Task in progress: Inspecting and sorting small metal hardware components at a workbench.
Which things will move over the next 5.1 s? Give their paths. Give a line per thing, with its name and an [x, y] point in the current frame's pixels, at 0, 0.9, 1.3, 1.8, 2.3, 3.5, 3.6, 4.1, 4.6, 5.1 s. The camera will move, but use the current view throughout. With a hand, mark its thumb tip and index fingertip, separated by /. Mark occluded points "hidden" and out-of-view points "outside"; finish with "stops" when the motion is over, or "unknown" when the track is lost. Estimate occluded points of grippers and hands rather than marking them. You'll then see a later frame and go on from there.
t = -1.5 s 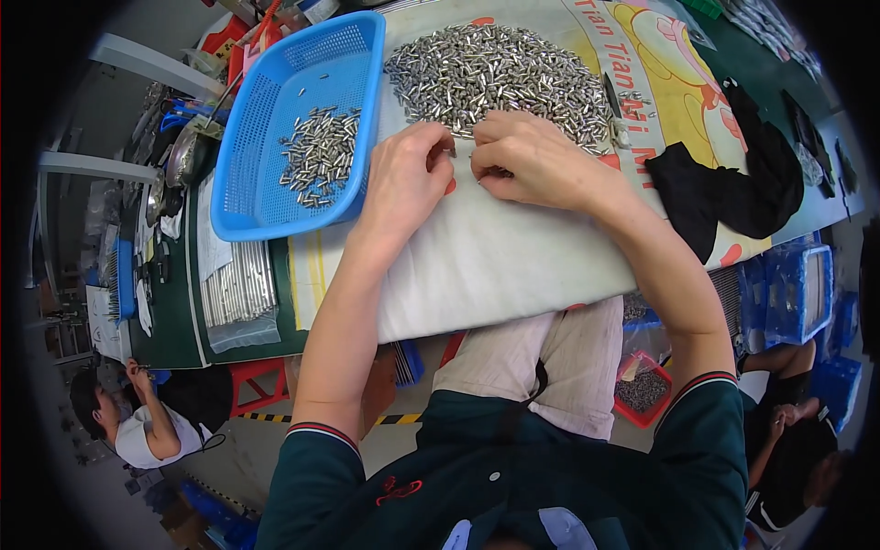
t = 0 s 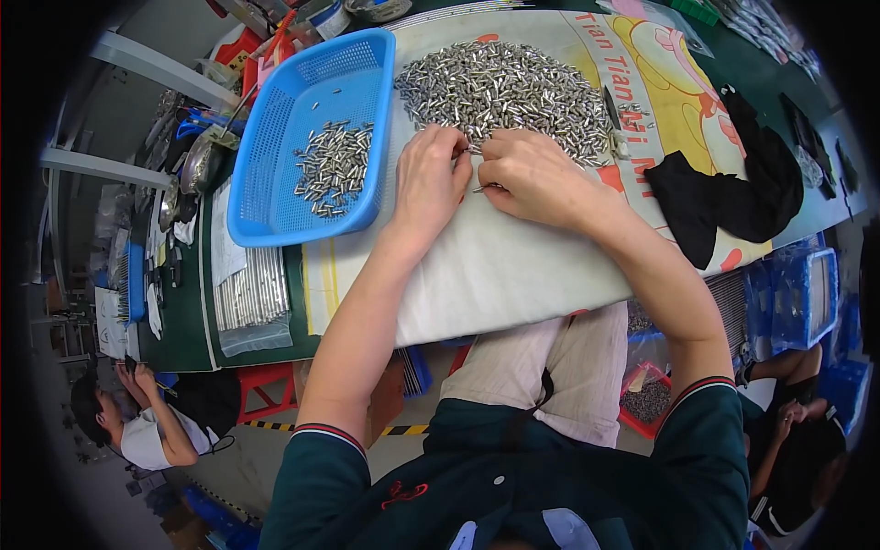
left hand: [459, 158]/[456, 151] [443, 181]/[445, 173] [432, 159]/[432, 155] [458, 151]/[455, 146] [466, 158]/[465, 149] [461, 167]/[463, 164] [461, 169]/[464, 166] [468, 134]/[469, 125] [468, 130]/[471, 117] [467, 128]/[471, 116]
right hand: [491, 185]/[494, 179] [480, 191]/[483, 186] [486, 187]/[489, 185] [488, 185]/[487, 181] [491, 185]/[484, 181] [484, 195]/[490, 190] [487, 194]/[492, 189] [489, 133]/[486, 122] [486, 129]/[479, 119] [485, 132]/[478, 118]

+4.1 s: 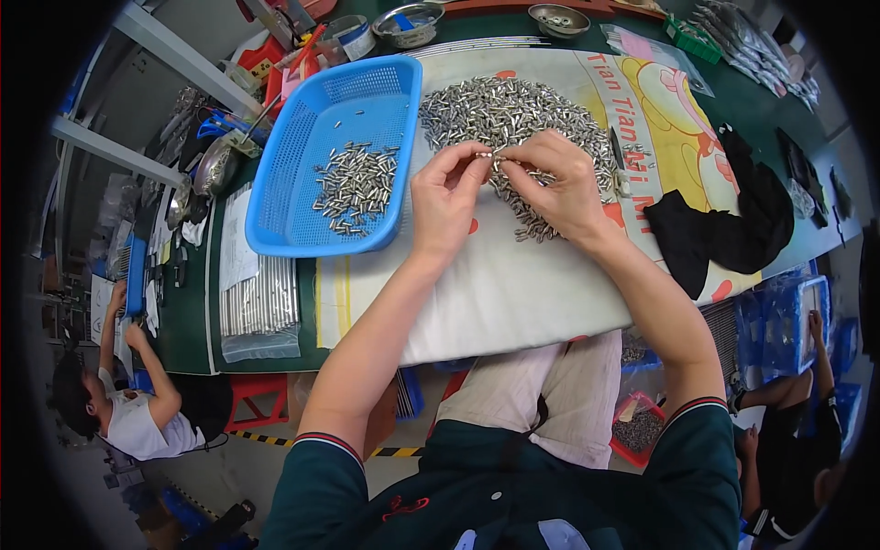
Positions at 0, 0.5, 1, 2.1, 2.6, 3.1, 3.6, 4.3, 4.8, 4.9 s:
small bunch of silver metal sleeves: [491, 155] [492, 159] [491, 156] [498, 171] [499, 170] [499, 171] [497, 175] [502, 189] stops
left hand: [484, 168]/[485, 159] [485, 165]/[488, 152] [484, 163]/[488, 151] [487, 173]/[495, 170] [486, 172]/[496, 170] [487, 174]/[497, 172] [477, 173]/[494, 176] [480, 184]/[510, 191] stops
right hand: [504, 169]/[502, 159] [502, 165]/[496, 155] [500, 168]/[495, 154] [503, 181]/[505, 176] [499, 182]/[509, 180] [505, 181]/[507, 179] [506, 170]/[513, 179] [501, 178]/[507, 183] stops

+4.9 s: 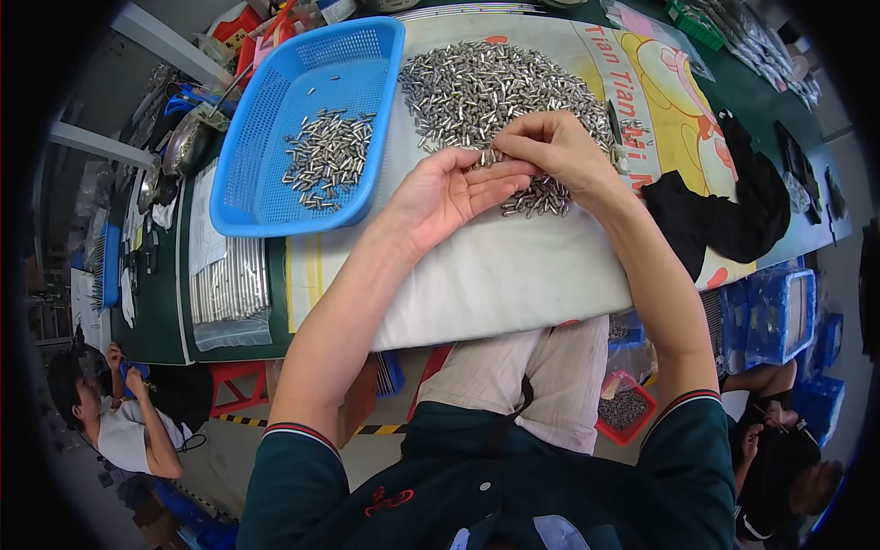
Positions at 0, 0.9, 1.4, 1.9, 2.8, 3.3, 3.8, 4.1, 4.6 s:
left hand: [465, 153]/[505, 160] [463, 146]/[499, 150] [459, 141]/[495, 142] [460, 144]/[491, 144] [469, 140]/[480, 148] [473, 143]/[481, 152] stops

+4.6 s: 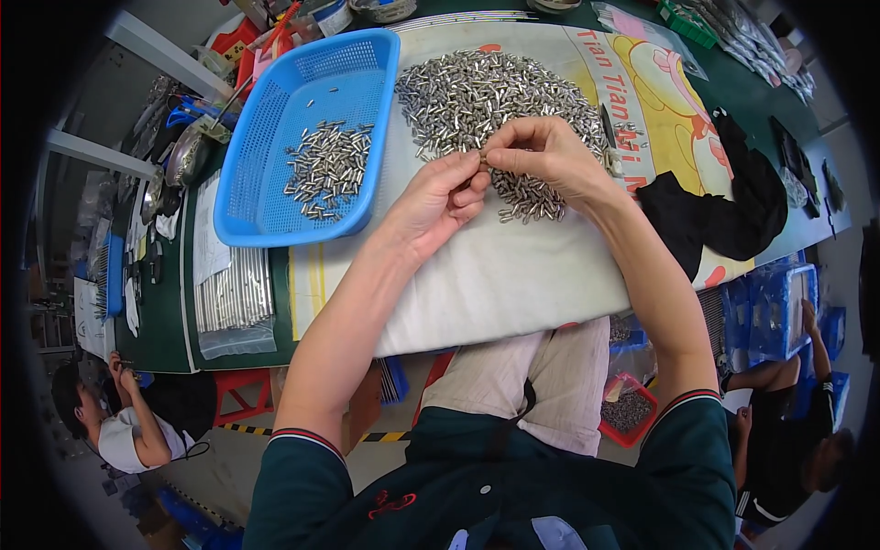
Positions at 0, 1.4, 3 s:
small bunch of silver metal sleeves: [483, 162] [459, 168] [481, 160]
single silver metal sleeve: [484, 155] [607, 97] hidden
left hand: [471, 154]/[477, 165] [446, 147]/[472, 152] [470, 150]/[481, 164]
right hand: [489, 158]/[485, 159] [603, 109]/[607, 105] [487, 157]/[474, 156]

